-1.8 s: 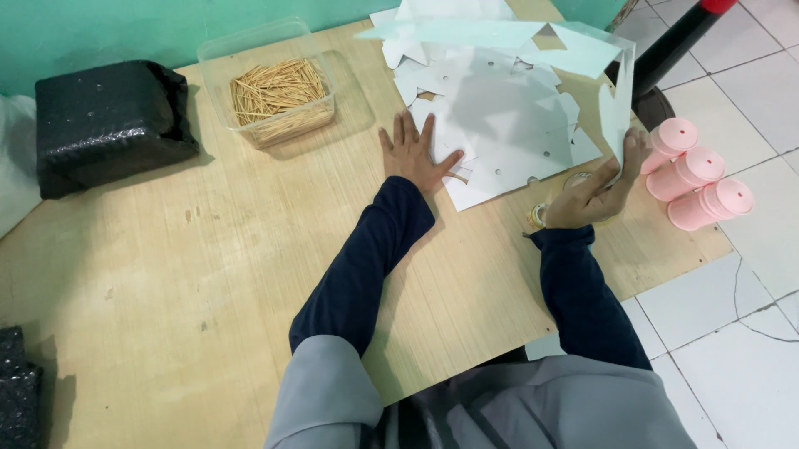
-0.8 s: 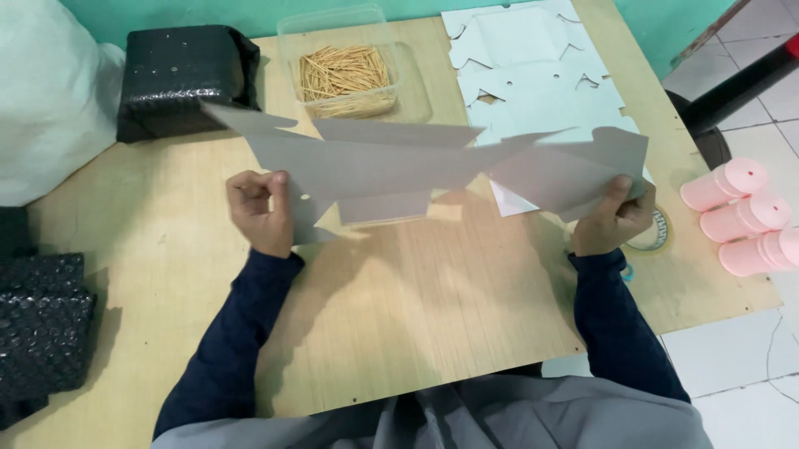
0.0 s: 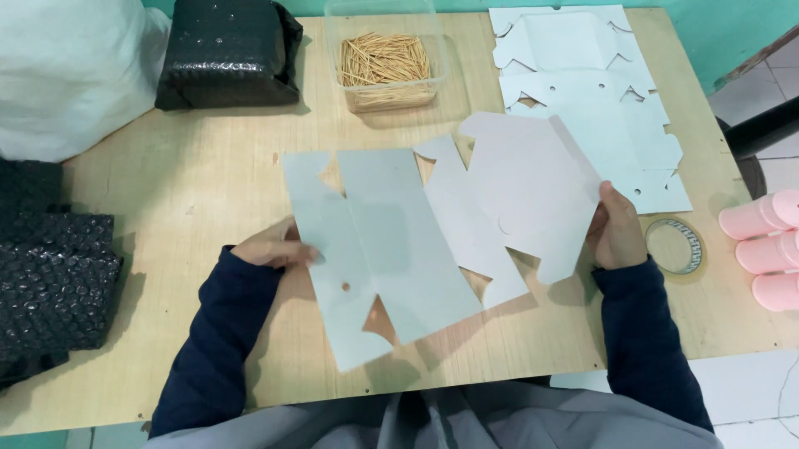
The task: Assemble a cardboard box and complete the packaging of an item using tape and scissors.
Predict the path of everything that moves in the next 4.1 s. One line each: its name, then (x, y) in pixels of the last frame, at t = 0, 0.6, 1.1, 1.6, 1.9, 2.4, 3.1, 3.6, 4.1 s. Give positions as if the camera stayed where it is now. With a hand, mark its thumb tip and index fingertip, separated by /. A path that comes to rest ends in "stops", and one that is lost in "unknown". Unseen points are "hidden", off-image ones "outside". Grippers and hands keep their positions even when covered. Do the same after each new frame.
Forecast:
white folding cardboard box: (443, 231) (451, 246) (433, 277) (382, 261) (359, 265) (332, 218) (362, 212) (353, 206) (356, 202)
left hand: (320, 254)/(339, 215) (335, 236)/(330, 200) (410, 302)/(413, 232) (399, 308)/(339, 242) (375, 277)/(305, 242) (356, 231)/(298, 206) (367, 238)/(374, 242) (356, 216)/(370, 211) (357, 219)/(367, 215)
right hand: (605, 179)/(582, 180) (553, 209)/(551, 193) (553, 204)/(539, 186) (545, 205)/(556, 176) (515, 240)/(522, 204) (447, 312)/(433, 269) (490, 269)/(496, 240) (492, 286)/(476, 261) (481, 246)/(479, 240)

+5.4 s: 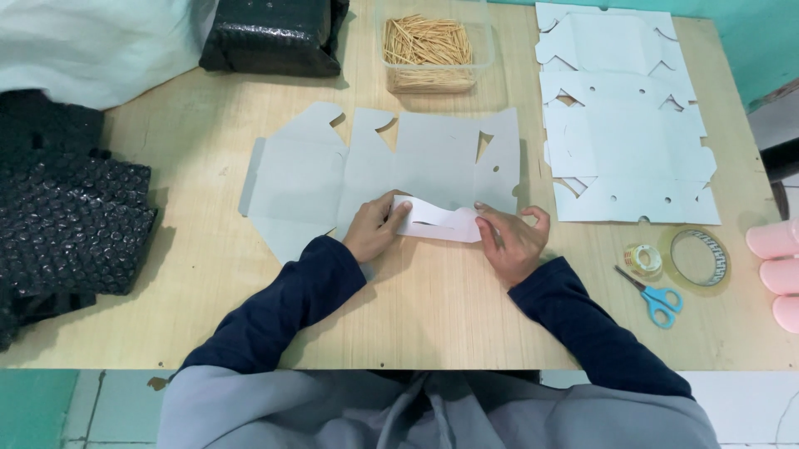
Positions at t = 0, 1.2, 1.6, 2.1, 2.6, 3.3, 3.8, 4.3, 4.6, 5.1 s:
white folding cardboard box: (387, 177) (392, 180) (394, 178) (396, 180) (398, 181) (395, 177) (395, 177) (396, 177) (396, 181) (408, 165)
left hand: (404, 202)/(411, 202) (406, 200)/(412, 203) (407, 198)/(415, 201) (428, 226)/(422, 214) (428, 219)/(419, 206) (434, 230)/(423, 208) (430, 224)/(420, 206) (426, 236)/(417, 191) (363, 292)/(368, 227) (403, 213)/(402, 208)
right hand: (474, 217)/(480, 214) (477, 219)/(480, 216) (485, 219)/(485, 216) (460, 230)/(469, 221) (478, 215)/(491, 216) (464, 223)/(477, 220) (466, 224)/(488, 232) (465, 230)/(448, 206) (469, 230)/(453, 213) (470, 225)/(455, 208)

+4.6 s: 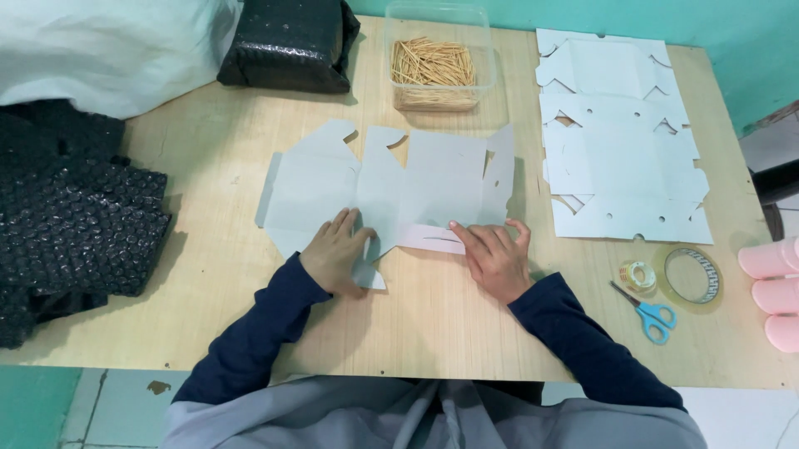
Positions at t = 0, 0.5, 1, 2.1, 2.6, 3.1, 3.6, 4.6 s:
white folding cardboard box: (399, 193) (411, 179) (424, 176) (422, 174) (424, 174) (424, 180) (415, 198) (462, 211)
left hand: (364, 301)/(371, 237) (405, 224)/(404, 219) (431, 230)/(446, 218) (423, 227)/(424, 223) (431, 235)/(442, 231) (403, 226)/(413, 219) (445, 285)/(406, 253) (401, 318)/(418, 304)
right hand: (469, 242)/(453, 225) (470, 238)/(455, 220) (467, 237)/(455, 219) (463, 241)/(452, 228) (462, 241)/(451, 227) (557, 237)/(554, 195) (533, 225)/(499, 207) (467, 283)/(480, 268)

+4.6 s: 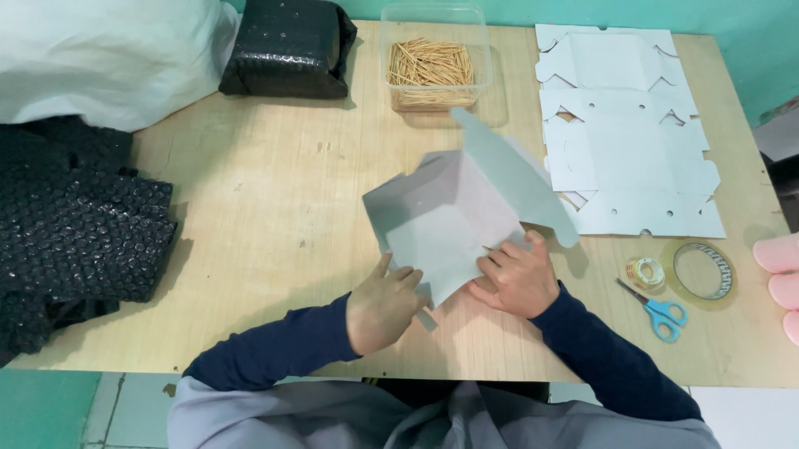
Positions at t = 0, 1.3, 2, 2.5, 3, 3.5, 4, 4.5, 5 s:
white folding cardboard box: (462, 210) (487, 194) (488, 193) (476, 189) (460, 191) (456, 192) (448, 189) (452, 188) (453, 193)
left hand: (404, 318)/(421, 303) (408, 228)/(409, 222) (419, 242)/(423, 230) (407, 248)/(408, 238) (403, 252)/(402, 247) (396, 240)/(390, 237) (404, 246)/(398, 242) (409, 250)/(396, 245) (383, 182)/(382, 151)
right hand: (469, 282)/(482, 266) (461, 227)/(450, 225) (458, 248)/(448, 224) (507, 267)/(502, 264) (452, 234)/(449, 230) (458, 241)/(452, 238) (438, 239)/(428, 231) (414, 251)/(395, 231) (424, 266)/(416, 255)

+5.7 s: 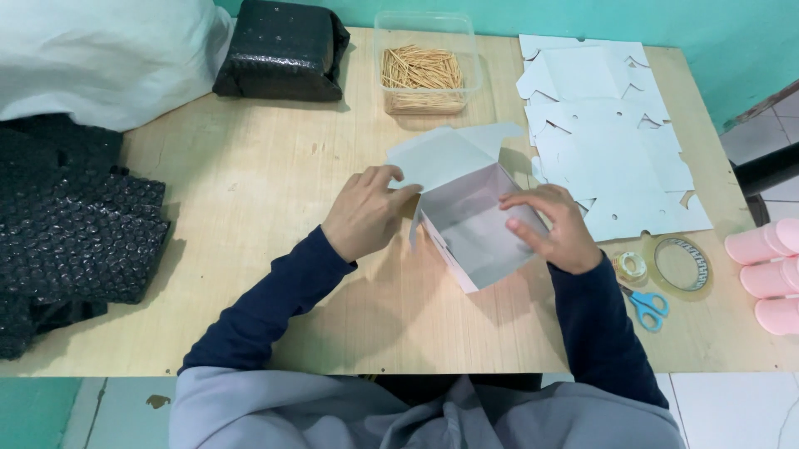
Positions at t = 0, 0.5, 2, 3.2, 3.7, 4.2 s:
white folding cardboard box: (468, 206) (429, 181) (430, 179) (450, 207) (442, 207) (446, 216)
left hand: (392, 215)/(414, 190) (427, 230)/(413, 224) (433, 232)/(428, 226) (424, 236)/(427, 235) (407, 244)/(434, 227) (356, 193)/(373, 202)
right hand: (508, 220)/(503, 207) (477, 243)/(467, 236) (455, 239)/(437, 225) (492, 209)/(493, 193) (500, 197)/(496, 198) (518, 190)/(501, 190)

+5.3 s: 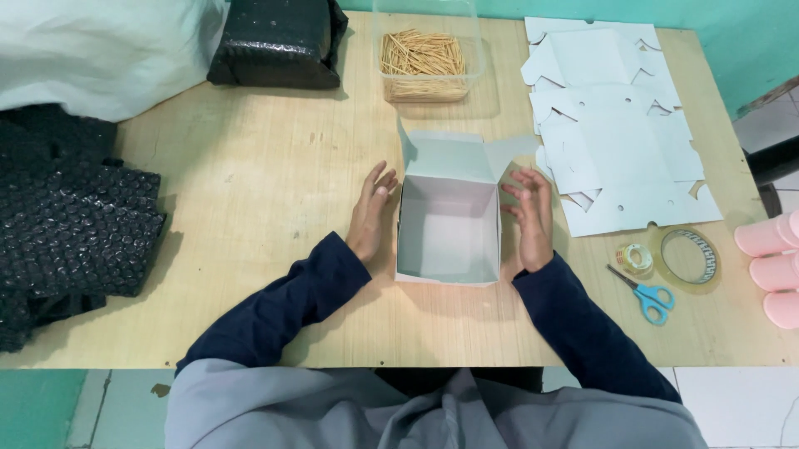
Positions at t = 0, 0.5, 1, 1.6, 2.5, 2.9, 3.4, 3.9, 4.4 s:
white folding cardboard box: (449, 212) (447, 213) (448, 209) (430, 224) (430, 224) (430, 224) (430, 224) (398, 135) (278, 38)
black plastic-wrapped package: (278, 40) (278, 40) (278, 40) (278, 40) (266, 51) (251, 70) (173, 85) stops
left hand: (381, 189)/(383, 162) (345, 135)/(331, 124) (305, 72)/(315, 79) (250, 78)/(202, 77) (242, 102)/(237, 104) (227, 120)/(220, 109) (368, 228)/(372, 195) (355, 218)/(318, 141) (209, 44)/(207, 28)
right hand: (528, 190)/(527, 169) (503, 220)/(502, 199) (501, 218)/(499, 200) (507, 168)/(504, 159) (319, 113)/(331, 77) (314, 91)/(326, 81) (470, 234)/(512, 247) (410, 216)/(423, 163) (297, 60)/(319, 21)

